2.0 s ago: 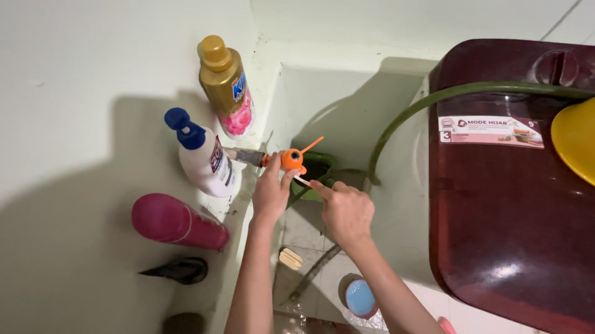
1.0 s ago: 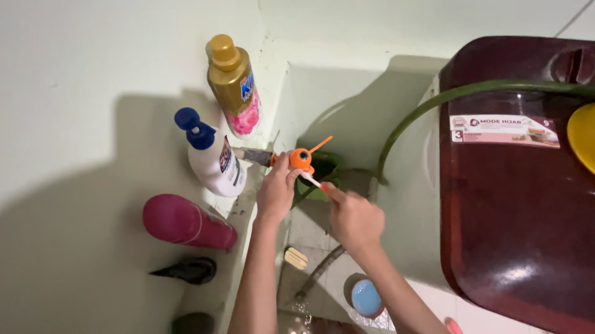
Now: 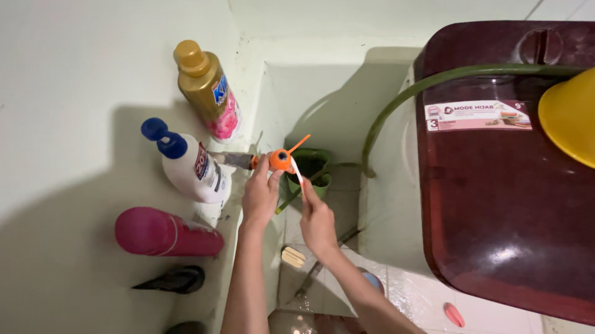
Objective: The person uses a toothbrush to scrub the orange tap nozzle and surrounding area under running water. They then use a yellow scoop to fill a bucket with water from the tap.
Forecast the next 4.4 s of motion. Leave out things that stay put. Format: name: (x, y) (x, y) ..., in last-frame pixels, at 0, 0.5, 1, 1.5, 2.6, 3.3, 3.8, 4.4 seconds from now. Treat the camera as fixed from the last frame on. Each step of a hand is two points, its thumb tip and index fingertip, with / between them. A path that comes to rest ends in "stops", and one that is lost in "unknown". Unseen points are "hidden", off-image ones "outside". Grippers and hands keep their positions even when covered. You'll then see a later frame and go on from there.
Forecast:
orange and white toothbrush: (302, 186) (303, 186) (299, 188) (309, 191) (314, 183) (314, 183) (296, 198) (300, 173)
right hand: (307, 196)/(308, 179) (304, 197)/(304, 178) (304, 195)/(304, 177) (308, 194)/(308, 177) (326, 187)/(307, 176) (328, 190)/(316, 177) (294, 205)/(302, 186) (301, 185)/(303, 162)

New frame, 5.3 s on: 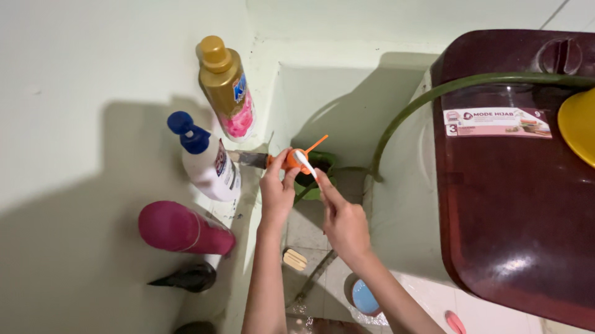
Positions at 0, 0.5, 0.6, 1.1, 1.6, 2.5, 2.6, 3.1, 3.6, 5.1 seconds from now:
orange and white toothbrush: (318, 179) (303, 176) (301, 182) (332, 188) (325, 190) (317, 185) (313, 171) (316, 192) (311, 188) (306, 151)
left hand: (295, 167)/(288, 148) (284, 179)/(283, 157) (280, 179)/(282, 159) (289, 163)/(287, 150) (298, 161)/(296, 152) (304, 154)/(302, 147) (305, 155)/(302, 149) (304, 153)/(303, 146) (302, 154)/(308, 145) (302, 160)/(286, 159)
right hand: (324, 193)/(319, 164) (321, 209)/(302, 174) (324, 207)/(303, 176) (341, 203)/(326, 180) (325, 206)/(330, 184) (315, 191)/(314, 174) (318, 179)/(312, 164) (320, 197)/(315, 181) (315, 182)/(314, 165) (311, 153)/(306, 153)

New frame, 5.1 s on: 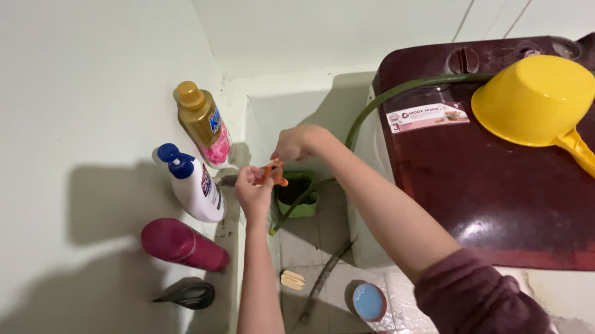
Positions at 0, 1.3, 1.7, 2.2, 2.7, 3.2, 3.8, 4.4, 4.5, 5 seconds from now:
orange and white toothbrush: (276, 161) (479, 155) (475, 156) (472, 130) stops
yellow plastic scoop: (534, 102) (534, 102) (534, 102) (517, 97) (426, 160) outside outside outside outside outside
left hand: (274, 171)/(261, 172) (458, 165)/(447, 151) (490, 163)/(480, 147) (500, 180)/(483, 159) outside outside outside outside outside outside
right hand: (281, 163)/(277, 164) (502, 164)/(494, 149) (519, 162)/(532, 137) (555, 151)/(570, 140) (479, 240)/(473, 228) outside outside outside outside outside/(356, 333)

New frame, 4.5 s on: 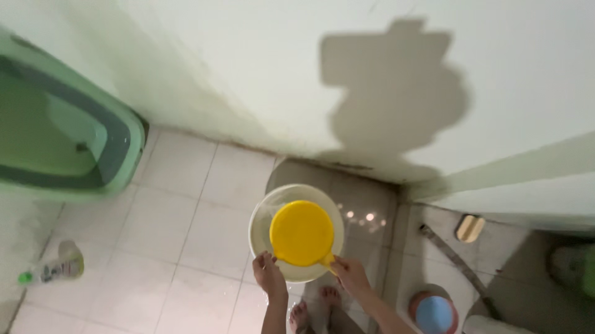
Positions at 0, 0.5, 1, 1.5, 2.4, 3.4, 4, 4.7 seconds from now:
yellow plastic scoop: (302, 234) (450, 248) outside outside outside outside outside outside
left hand: (266, 253)/(265, 251) (384, 237)/(378, 236) outside outside outside outside outside outside
right hand: (331, 262)/(327, 264) (493, 302)/(480, 289) outside outside outside outside outside outside

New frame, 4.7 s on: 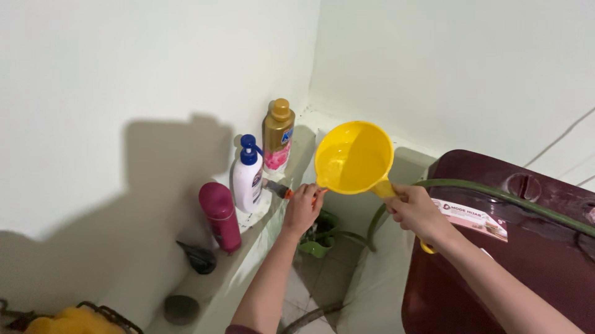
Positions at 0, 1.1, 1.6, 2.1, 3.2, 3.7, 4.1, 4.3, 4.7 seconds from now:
yellow plastic scoop: (354, 159) (366, 162) (356, 160) (354, 159) (344, 157) (358, 153) (362, 152) (360, 150) (370, 155)
left hand: (322, 193)/(319, 190) (314, 203)/(300, 187) (314, 201)/(313, 199) (315, 195)/(315, 199) (321, 192)/(318, 190) (326, 193)/(329, 191) (329, 191)/(335, 189) (330, 190)/(328, 192) (333, 191)/(334, 189)
right hand: (386, 199)/(382, 190) (397, 204)/(396, 193) (389, 203)/(386, 188) (385, 201)/(384, 192) (376, 202)/(374, 187) (388, 199)/(386, 188) (393, 200)/(395, 182) (389, 196)/(387, 187) (399, 201)/(403, 184)

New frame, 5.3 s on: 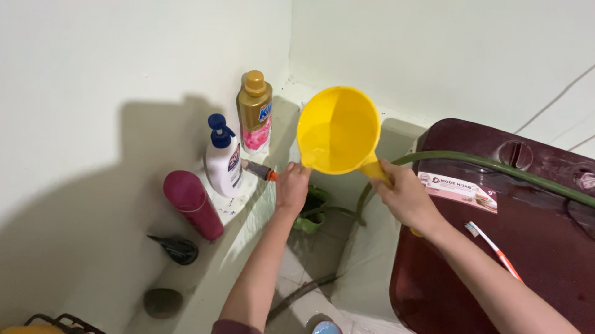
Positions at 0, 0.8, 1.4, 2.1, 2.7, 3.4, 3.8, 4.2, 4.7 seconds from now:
yellow plastic scoop: (338, 131) (313, 127) (339, 129) (353, 127) (331, 126) (317, 129) (326, 128) (336, 121) (342, 122)
left hand: (304, 175)/(309, 169) (298, 182)/(287, 164) (308, 172)/(307, 170) (323, 167)/(324, 165) (305, 168)/(302, 171) (303, 189)/(288, 167) (302, 176)/(293, 168) (308, 164)/(308, 161) (312, 162)/(313, 159)
right hand: (375, 182)/(381, 158) (350, 176)/(355, 154) (374, 177)/(381, 153) (387, 176)/(396, 155) (370, 176)/(376, 152) (354, 174)/(360, 149) (363, 174)/(370, 149) (371, 169)/(379, 145) (377, 171)/(384, 148)

